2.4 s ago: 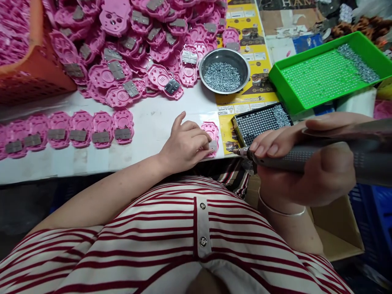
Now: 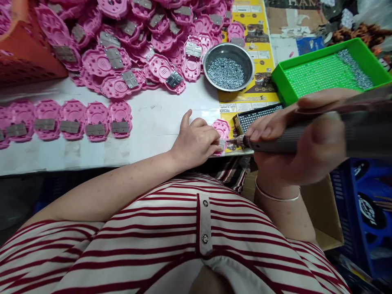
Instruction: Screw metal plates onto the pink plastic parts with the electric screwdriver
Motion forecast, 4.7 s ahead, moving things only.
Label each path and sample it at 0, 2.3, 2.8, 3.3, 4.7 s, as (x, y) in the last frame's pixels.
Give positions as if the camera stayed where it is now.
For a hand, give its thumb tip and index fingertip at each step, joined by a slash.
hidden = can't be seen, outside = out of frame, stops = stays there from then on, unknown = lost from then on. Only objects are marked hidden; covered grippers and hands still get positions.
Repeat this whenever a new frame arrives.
grey electric screwdriver: (325, 135) hidden hidden (328, 112) (382, 141)
left hand: (220, 145)/(215, 146) (220, 152)/(216, 141) (219, 151)/(214, 141) (219, 150)/(215, 142) (220, 150)/(221, 135)

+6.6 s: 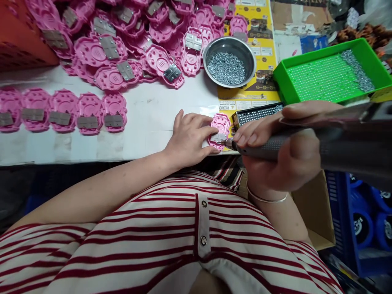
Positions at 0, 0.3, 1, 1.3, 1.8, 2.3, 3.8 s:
grey electric screwdriver: hidden (311, 132) (315, 121) (389, 145) outside (346, 148) (302, 121)

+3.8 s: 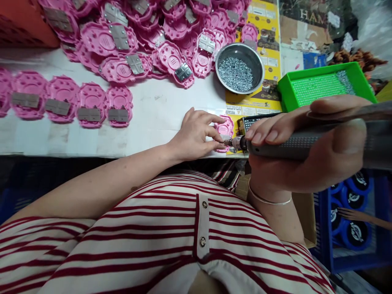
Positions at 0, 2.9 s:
grey electric screwdriver: (325, 142) (316, 156)
pink plastic part with metal plate: (119, 106) (160, 117)
pink plastic part with metal plate: (91, 105) (133, 109)
left hand: (223, 145)/(222, 143) (172, 140)/(172, 121)

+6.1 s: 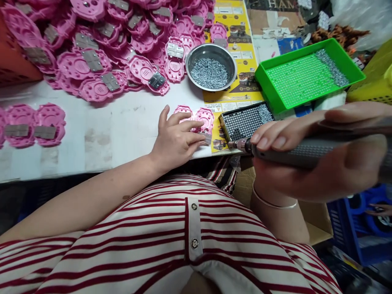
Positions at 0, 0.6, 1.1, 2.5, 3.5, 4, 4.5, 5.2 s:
grey electric screwdriver: hidden (299, 124) (301, 122) (312, 124) (288, 97) (281, 88) (279, 77) (283, 100)
pink plastic part with metal plate: (183, 119) (183, 117) (185, 118) hidden (182, 110) stops
left hand: (207, 140)/(207, 140) (209, 141)/(208, 139) (205, 137)/(206, 141) (206, 132)/(204, 133) (209, 131)/(209, 134) (209, 131)/(210, 134) (208, 131)/(209, 134) (212, 137)/(210, 135)

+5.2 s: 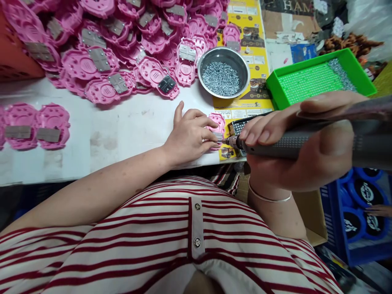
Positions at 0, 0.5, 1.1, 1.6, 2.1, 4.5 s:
grey electric screwdriver: (322, 142) (319, 138) (316, 134) (307, 119) hidden (325, 146)
left hand: (220, 145)/(218, 143) (221, 146)/(220, 141) (213, 138)/(215, 141) (215, 138)/(217, 143) (214, 137)/(215, 141) (213, 142)/(212, 145)

